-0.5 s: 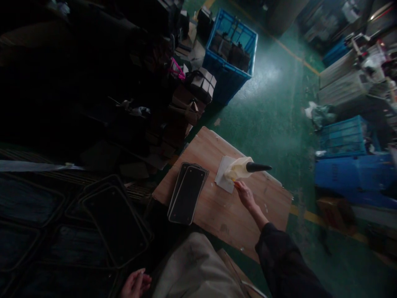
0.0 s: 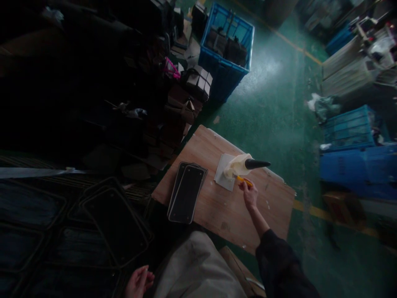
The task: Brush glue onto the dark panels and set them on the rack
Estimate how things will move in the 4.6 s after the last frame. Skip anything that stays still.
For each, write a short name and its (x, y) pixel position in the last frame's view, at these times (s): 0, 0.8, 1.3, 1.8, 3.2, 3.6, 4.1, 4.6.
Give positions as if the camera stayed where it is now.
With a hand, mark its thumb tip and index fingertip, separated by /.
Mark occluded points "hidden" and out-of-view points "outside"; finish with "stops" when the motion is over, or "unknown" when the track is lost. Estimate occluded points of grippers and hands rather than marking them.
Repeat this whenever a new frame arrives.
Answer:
orange-handled glue brush: (244, 180) (240, 184) (184, 201) (75, 247) (111, 241) (93, 215) (88, 216) (117, 258)
dark rectangular panel: (115, 226) (115, 226) (108, 230) (102, 235) (104, 231) stops
left hand: (148, 268)/(147, 268) (140, 267)/(138, 269) (117, 266)/(114, 267) (107, 273)/(112, 271) (107, 268)/(112, 267) stops
right hand: (244, 181)/(243, 179) (241, 186)/(243, 187) (191, 205)/(192, 200) (83, 254)/(75, 246) (114, 245)/(112, 241) (102, 223)/(95, 218) (98, 222)/(89, 219) (122, 267)/(120, 263)

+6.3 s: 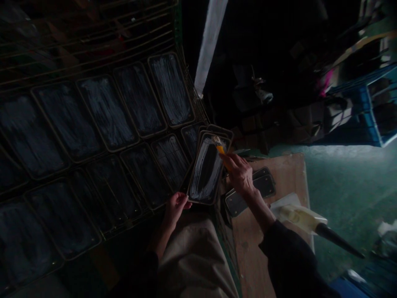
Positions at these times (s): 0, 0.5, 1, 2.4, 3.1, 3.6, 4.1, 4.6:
orange-handled glue brush: (223, 153) (211, 197) (214, 154) (228, 183) (224, 154) (232, 163) (223, 167) (212, 173)
dark rectangular panel: (208, 169) (208, 168) (208, 168) (209, 167) (208, 170) (208, 171) (201, 181) (98, 202)
left hand: (190, 195)/(186, 197) (190, 196)/(186, 198) (190, 196)/(186, 198) (189, 196)/(186, 196) (192, 198)/(189, 197) (193, 200)/(190, 197) (164, 222)/(171, 209) (62, 257)/(70, 245)
right hand: (227, 165)/(219, 155) (215, 206)/(208, 200) (219, 166)/(211, 158) (235, 195)/(229, 187) (232, 166)/(224, 158) (241, 176)/(234, 167) unknown

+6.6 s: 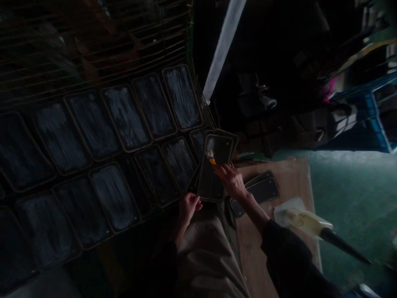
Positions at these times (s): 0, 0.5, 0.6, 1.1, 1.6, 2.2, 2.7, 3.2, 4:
orange-handled glue brush: (215, 164) (224, 197) (229, 184) (233, 150) (222, 202) (230, 150) (230, 153) (232, 149) (212, 196)
left hand: (202, 196)/(198, 199) (202, 196)/(199, 199) (203, 196)/(199, 199) (203, 194)/(198, 194) stops
right hand: (219, 174)/(212, 167) (229, 201)/(222, 197) (236, 189)/(229, 184) (237, 162)/(232, 154) (228, 209)/(222, 206) (236, 163)/(229, 154) (236, 165)/(228, 158) (236, 160)/(229, 152) (217, 204)/(210, 197)

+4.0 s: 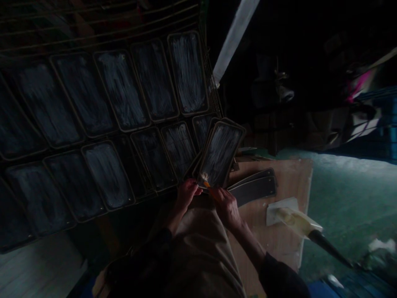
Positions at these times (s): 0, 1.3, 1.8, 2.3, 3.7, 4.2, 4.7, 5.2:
orange-handled glue brush: (209, 188) (234, 183) (233, 182) (233, 180) (217, 182) (224, 183) (285, 241) (295, 241)
dark rectangular panel: (220, 154) (221, 159) (219, 169) (154, 177) (175, 147) stops
left hand: (200, 183)/(198, 181) (200, 184)/(198, 181) (188, 197)/(193, 184) (120, 208)/(123, 199) (124, 165)/(124, 164) (125, 164)/(124, 160) (171, 179)/(166, 182) (200, 218)/(189, 212)
right hand: (214, 196)/(208, 189) (238, 191)/(235, 184) unknown

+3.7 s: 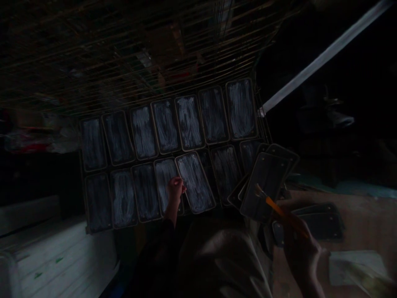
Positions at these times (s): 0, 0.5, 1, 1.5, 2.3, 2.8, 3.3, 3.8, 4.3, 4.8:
orange-handled glue brush: (278, 210) (284, 213) outside outside outside outside outside outside outside outside
left hand: (182, 179)/(181, 179) (181, 178)/(180, 175) (221, 198)/(215, 200) (250, 247)/(235, 237) (267, 262)/(249, 247) (270, 263)/(255, 252) (270, 261)/(255, 248) (263, 257)/(259, 252) (260, 253)/(259, 253) (254, 222)/(249, 222)
right hand: (283, 222)/(284, 212) (293, 227)/(291, 217) outside unknown

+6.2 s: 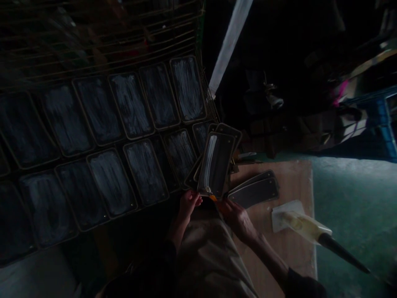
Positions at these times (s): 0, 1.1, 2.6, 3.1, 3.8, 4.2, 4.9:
orange-handled glue brush: (215, 199) (216, 201) (219, 168) (225, 191) (227, 202) (217, 191) (235, 143)
right hand: (223, 208)/(215, 202) (220, 209)/(214, 204) (226, 178)/(218, 173) (233, 202)/(226, 197) (233, 209)/(228, 204) (225, 194)/(219, 188) (239, 155)/(234, 148)

